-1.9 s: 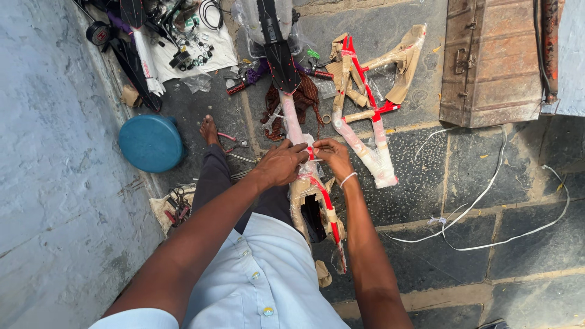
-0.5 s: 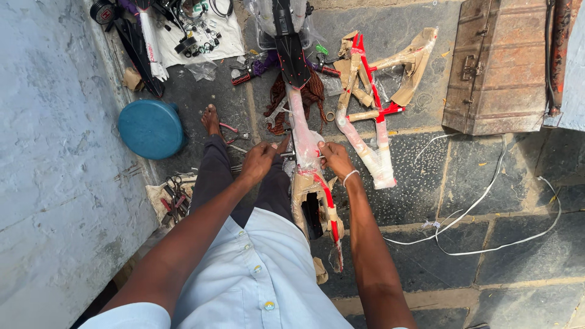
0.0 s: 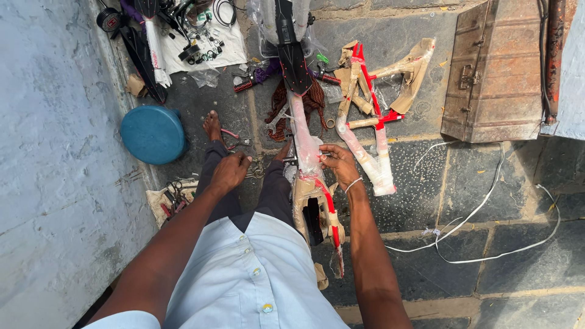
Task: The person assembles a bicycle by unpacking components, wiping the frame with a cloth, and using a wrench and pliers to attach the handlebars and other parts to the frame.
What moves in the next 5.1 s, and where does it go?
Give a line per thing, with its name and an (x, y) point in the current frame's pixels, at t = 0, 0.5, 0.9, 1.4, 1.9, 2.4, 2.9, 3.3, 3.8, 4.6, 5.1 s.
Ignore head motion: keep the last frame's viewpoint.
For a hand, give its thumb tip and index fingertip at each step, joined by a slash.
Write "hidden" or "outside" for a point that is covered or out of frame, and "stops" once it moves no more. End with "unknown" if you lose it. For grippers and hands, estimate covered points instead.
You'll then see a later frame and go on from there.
wrapped red bicycle frame with fork: (308, 163) (308, 162) (305, 161) (314, 166) (309, 163) (300, 161) (297, 165) (296, 165) (294, 165) (346, 200) (346, 200)
left hand: (251, 156)/(246, 160) (248, 164)/(243, 167) (246, 166)/(240, 169) (243, 168)/(238, 169) (241, 170)/(237, 168) (289, 155)/(289, 143) (307, 167)/(309, 148) (303, 167)/(303, 150) (302, 164)/(303, 145) (246, 124)/(238, 114) (256, 222)/(253, 217)
right hand: (323, 155)/(321, 148) (322, 157)/(320, 149) (320, 146)/(323, 167) (329, 166)/(331, 160) (343, 177)/(348, 175) (327, 152)/(321, 148) (311, 161)/(310, 161) (311, 162)/(309, 151) (308, 155)/(307, 148) (346, 186)/(346, 183) (293, 274)/(294, 272)

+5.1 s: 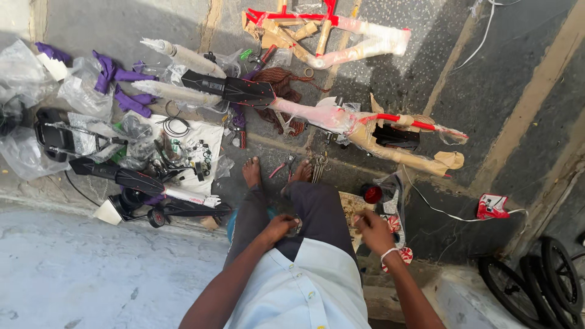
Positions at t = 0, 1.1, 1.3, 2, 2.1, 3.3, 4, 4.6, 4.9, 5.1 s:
brown patterned cloth: (282, 91) (269, 112) (268, 107) (331, 138) (335, 145) (353, 90) (333, 155) (350, 274) (339, 248) (339, 248)
left hand: (298, 220)/(296, 218) (265, 116)/(260, 115) (275, 122)/(272, 118) (334, 152)/(344, 147) (337, 148)/(345, 142) (323, 122)/(326, 122) (341, 155)/(342, 158) (282, 141)/(280, 139) (281, 166)/(276, 164) (295, 175)/(293, 171)
right hand: (358, 218)/(359, 215) (329, 201)/(330, 191) (334, 191)/(339, 181) (341, 159)/(343, 154) (334, 160)/(341, 153) (373, 127)/(372, 124) (362, 194)/(374, 186) (354, 274)/(357, 281) (322, 241)/(326, 248) (302, 208)/(309, 209)

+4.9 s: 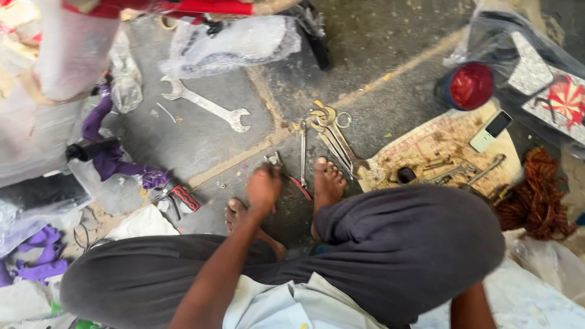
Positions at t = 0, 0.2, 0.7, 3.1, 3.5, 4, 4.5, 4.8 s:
wrapped red bicycle frame with fork: (73, 50) (73, 50) (73, 50) (73, 50) (73, 50) (73, 50) outside (20, 132)
long silver slip-joint pliers: (331, 137) (331, 137) (317, 145) (171, 294) hidden hidden hidden hidden
slim metal socket wrench: (303, 154) (293, 145) (296, 180) (296, 180) (296, 180) hidden hidden hidden
left hand: (276, 167)/(270, 170) (302, 161)/(297, 158) (284, 168)/(285, 172) (200, 252)/(197, 242) unknown
right hand: (480, 224)/(504, 232) (377, 198)/(393, 190) (326, 157)/(334, 146) (389, 194)/(392, 185) unknown

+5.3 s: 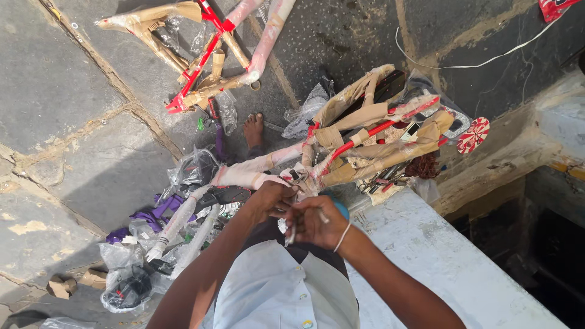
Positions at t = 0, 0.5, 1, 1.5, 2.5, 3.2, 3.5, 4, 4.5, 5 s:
wrapped red bicycle frame with fork: (303, 166) (309, 169) (309, 171) (310, 172) (310, 170) (312, 170) (310, 169) (309, 166) (312, 166) (321, 169)
long silver slip-joint pliers: (302, 203) (303, 208) (304, 205) (300, 206) (306, 205) (287, 208) (289, 207) (284, 208) stops
left hand: (293, 188)/(292, 197) (299, 194)/(297, 198) (297, 191)/(294, 198) (298, 192)/(292, 201) (297, 181)/(296, 184) (292, 192)/(290, 194) (298, 191)/(289, 197) (294, 191)/(290, 193) stops
right hand: (292, 212)/(286, 223) (296, 219)/(288, 221) (300, 211)/(291, 211) (294, 217)/(285, 217) (305, 210)/(293, 212) (269, 221)/(267, 213) (287, 209)/(280, 218) (278, 216)/(269, 218) (259, 216)/(256, 211) (254, 219)/(255, 210)

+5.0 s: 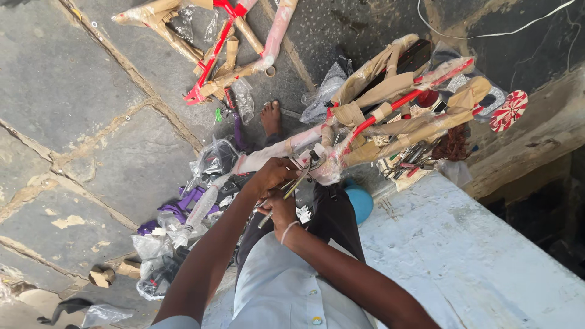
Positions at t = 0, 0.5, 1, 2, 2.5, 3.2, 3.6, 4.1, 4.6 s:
left hand: (300, 172)/(298, 173) (296, 172)/(291, 176) (304, 168)/(297, 176) (301, 169)/(298, 176) (294, 171)/(292, 172) (294, 168)/(296, 166) (317, 146)/(309, 147) (309, 147)/(299, 150) (316, 149)/(307, 150)
right hand: (262, 205)/(262, 196) (263, 198)/(265, 191) (289, 195)/(282, 195) (277, 200)/(272, 202) (253, 199)/(254, 196) (259, 203)/(257, 197) (268, 197)/(262, 197) (268, 196)/(262, 196) (276, 194)/(269, 195)

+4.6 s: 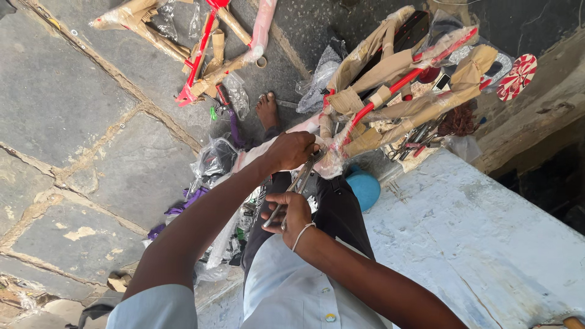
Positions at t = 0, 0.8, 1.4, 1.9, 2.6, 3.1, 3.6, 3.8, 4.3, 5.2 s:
long silver slip-joint pliers: (297, 185) (299, 182) (304, 186) (296, 185) (300, 186) (302, 181) (288, 181) (282, 182) (332, 203) (363, 152)
left hand: (318, 145)/(309, 146) (290, 132)/(282, 142) (300, 154)/(304, 164) (303, 159)/(300, 156) (304, 162)/(303, 157) (303, 160)/(302, 158) (299, 159)/(296, 156) (279, 153)/(278, 152) (300, 236)/(290, 231) (292, 197)/(287, 192)
right hand: (278, 197)/(272, 198) (278, 202)/(269, 195) (292, 204)/(276, 199) (280, 200)/(267, 194) (289, 193)/(279, 204) (280, 208)/(278, 201) (264, 203)/(262, 199) (272, 222)/(262, 208) (336, 250)/(325, 240) (331, 117)/(334, 115)

